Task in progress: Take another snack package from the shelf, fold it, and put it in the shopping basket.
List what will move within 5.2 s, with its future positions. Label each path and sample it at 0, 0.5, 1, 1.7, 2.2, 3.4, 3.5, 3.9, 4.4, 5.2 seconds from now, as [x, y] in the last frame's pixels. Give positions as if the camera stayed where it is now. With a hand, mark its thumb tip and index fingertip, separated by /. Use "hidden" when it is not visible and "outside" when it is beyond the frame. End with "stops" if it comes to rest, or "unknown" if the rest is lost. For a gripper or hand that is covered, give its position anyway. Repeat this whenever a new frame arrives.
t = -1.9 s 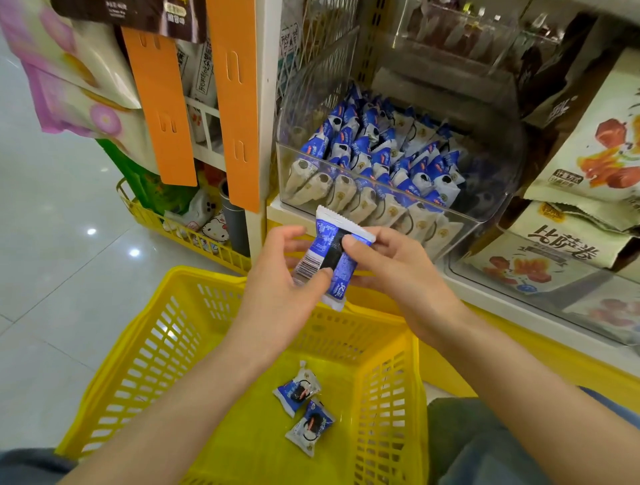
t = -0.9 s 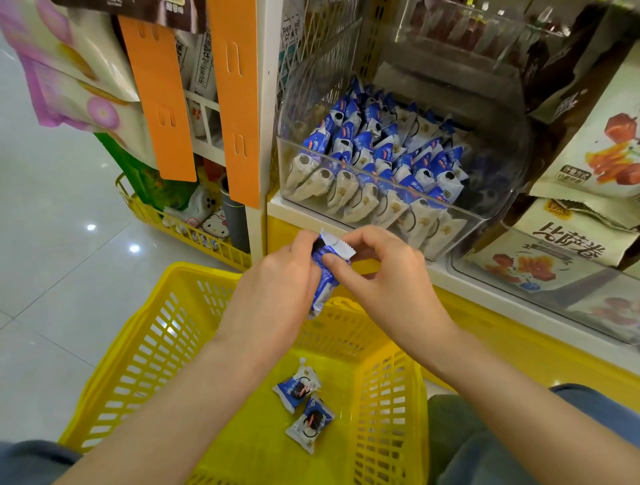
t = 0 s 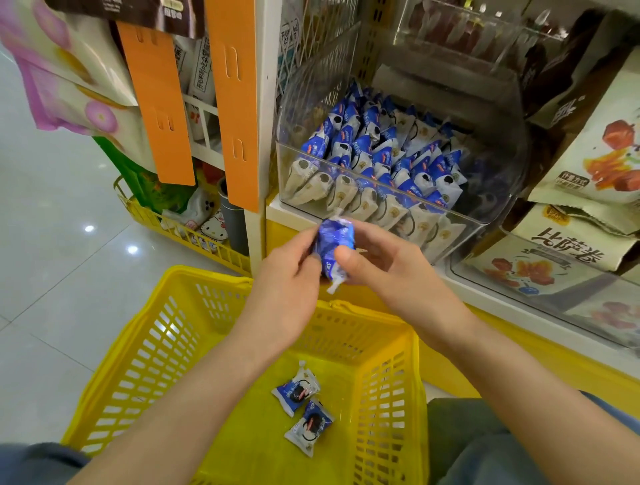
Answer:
blue and white cookie packet: [335, 251] [328, 227] [387, 145] [417, 131] hidden hidden hidden hidden hidden hidden
blue and white cookie packet: hidden hidden hidden hidden hidden [327, 197] [334, 222] [327, 255] [334, 235] [313, 294]
left hand: [315, 245]/[341, 223] [336, 222]/[337, 211] [363, 142]/[353, 116] [333, 151]/[331, 171] [334, 153]/[333, 170] [323, 177]/[327, 177] [334, 201]/[334, 193] [313, 214]/[318, 231] [335, 246]/[322, 234] [319, 265]/[328, 257]
right hand: [334, 250]/[327, 218] [321, 252]/[335, 196] [397, 143]/[396, 131] [408, 139]/[424, 136] [434, 122]/[438, 134] [340, 178]/[334, 158] [341, 188]/[333, 192] [328, 217]/[330, 224] [360, 222]/[359, 219] [319, 254]/[320, 264]

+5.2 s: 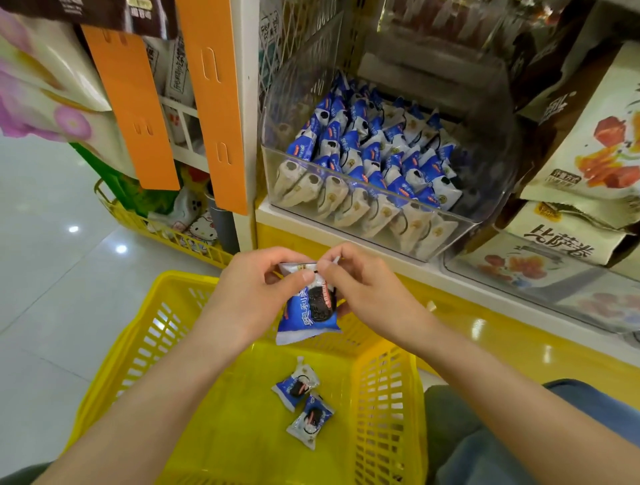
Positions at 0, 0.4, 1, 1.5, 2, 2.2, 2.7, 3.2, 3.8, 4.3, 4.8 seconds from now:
blue and white cookie packet: [308, 302] [315, 308] [324, 263] [307, 257] [314, 269] [318, 276] [322, 283] [316, 272] [324, 255] [325, 213] [364, 100]
left hand: [313, 271]/[322, 264] [304, 256]/[302, 283] [282, 239]/[312, 281] [298, 243]/[311, 248] [329, 276]/[309, 247] [323, 269]/[306, 252] [310, 262]/[308, 271] [297, 249]/[315, 252] [345, 242]/[347, 232] [339, 207]/[336, 198] [370, 96]/[357, 80]
right hand: [312, 260]/[314, 271] [312, 261]/[310, 269] [340, 238]/[335, 239] [335, 238]/[337, 223] [322, 255]/[331, 255] [321, 256]/[330, 255] [316, 262]/[318, 262] [317, 254]/[309, 241] [305, 273]/[327, 208] [350, 210]/[348, 193] [416, 109]/[408, 108]

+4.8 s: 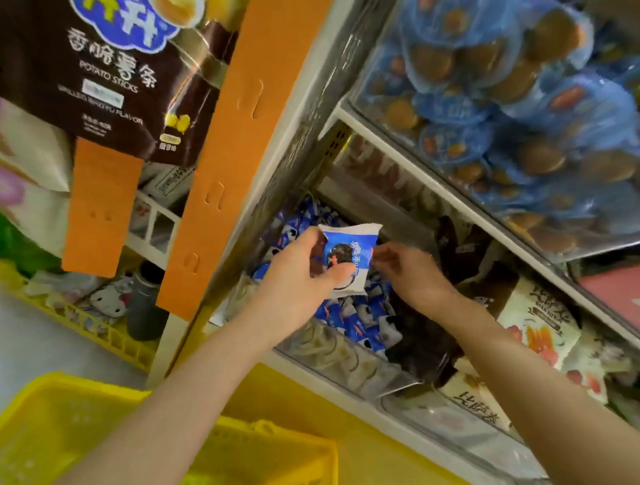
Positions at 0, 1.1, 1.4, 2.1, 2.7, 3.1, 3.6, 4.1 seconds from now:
blue and white cookie packet: [347, 259] [321, 239] [311, 234] [361, 252] hidden hidden hidden hidden
blue and white cookie packet: hidden [379, 270] [369, 269] [336, 300] [316, 271] [318, 271] [324, 292] [288, 389]
left hand: [354, 262]/[342, 238] [329, 236]/[315, 221] [318, 232]/[305, 224] [367, 291]/[367, 266] [324, 245]/[321, 234] [323, 246]/[321, 237] [333, 266]/[332, 253] [301, 346]/[297, 342]
right hand: [375, 258]/[367, 252] [383, 266]/[386, 268] [385, 250]/[385, 249] [363, 252]/[350, 263] [376, 265]/[386, 272] [353, 262]/[363, 267] [375, 242]/[351, 251] [310, 340]/[301, 351]

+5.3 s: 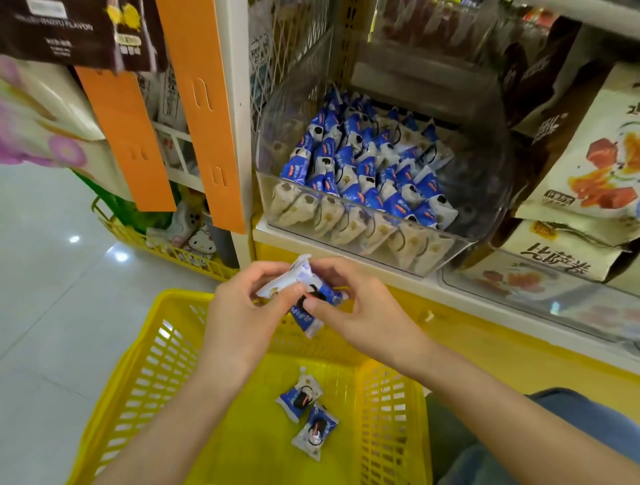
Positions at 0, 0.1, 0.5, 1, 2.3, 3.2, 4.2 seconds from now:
blue and white cookie packet: [304, 294] [306, 306] [303, 332] [305, 290] [309, 309] [315, 300] [328, 250]
left hand: [301, 282]/[298, 267] [300, 287]/[301, 273] [294, 290]/[299, 304] [268, 281]/[288, 310] [322, 308]/[314, 292] [304, 299]/[325, 272] [314, 215]/[325, 231]
right hand: [300, 300]/[300, 263] [297, 295]/[300, 271] [296, 294]/[292, 291] [312, 282]/[308, 279] [312, 291]/[317, 294] [309, 281]/[312, 267] [324, 255]/[319, 235]

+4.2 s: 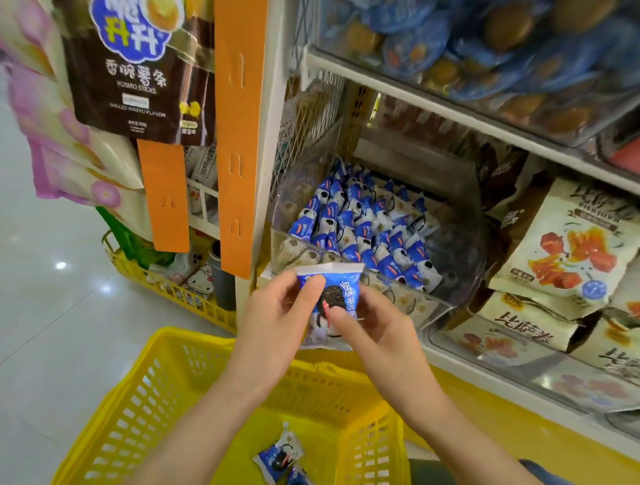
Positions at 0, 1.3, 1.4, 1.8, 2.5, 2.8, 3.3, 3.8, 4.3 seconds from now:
blue and white cookie packet: hidden hidden hidden hidden [320, 280] [309, 346] [318, 333] [311, 341] [303, 389]
left hand: [319, 272]/[326, 285] [324, 241]/[330, 253] [323, 242]/[328, 254] [323, 242]/[328, 254] [318, 273]/[316, 271] [317, 312]/[318, 309] [321, 329]/[317, 318] [288, 322]/[293, 327] [303, 342]/[309, 361]
right hand: [326, 307]/[323, 289] [396, 182]/[394, 189] [363, 164]/[362, 173] [346, 153]/[348, 166] [345, 258]/[339, 267] [315, 314]/[314, 320] [333, 304]/[332, 311] [311, 362]/[319, 345] [303, 352]/[304, 352]

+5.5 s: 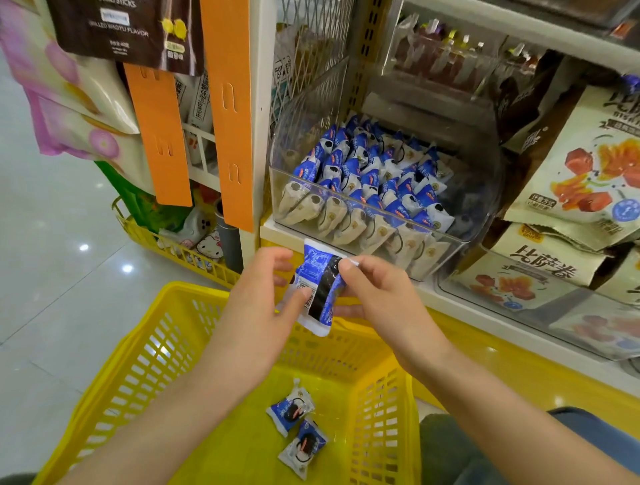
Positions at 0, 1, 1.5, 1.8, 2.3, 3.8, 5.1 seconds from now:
blue and white cookie packet: [318, 286] [309, 291] [302, 271] [301, 262] [364, 123] hidden hidden
left hand: [310, 282]/[304, 252] [286, 264]/[304, 262] [303, 265]/[307, 257] [287, 229]/[308, 247] [319, 139]/[324, 131] [323, 177]/[325, 196] [305, 238]/[312, 244]
right hand: [337, 261]/[321, 268] [301, 288]/[301, 262] [288, 294]/[304, 236] [307, 252]/[304, 238] [365, 124]/[369, 125] [352, 132]/[363, 134] [321, 254]/[321, 269]

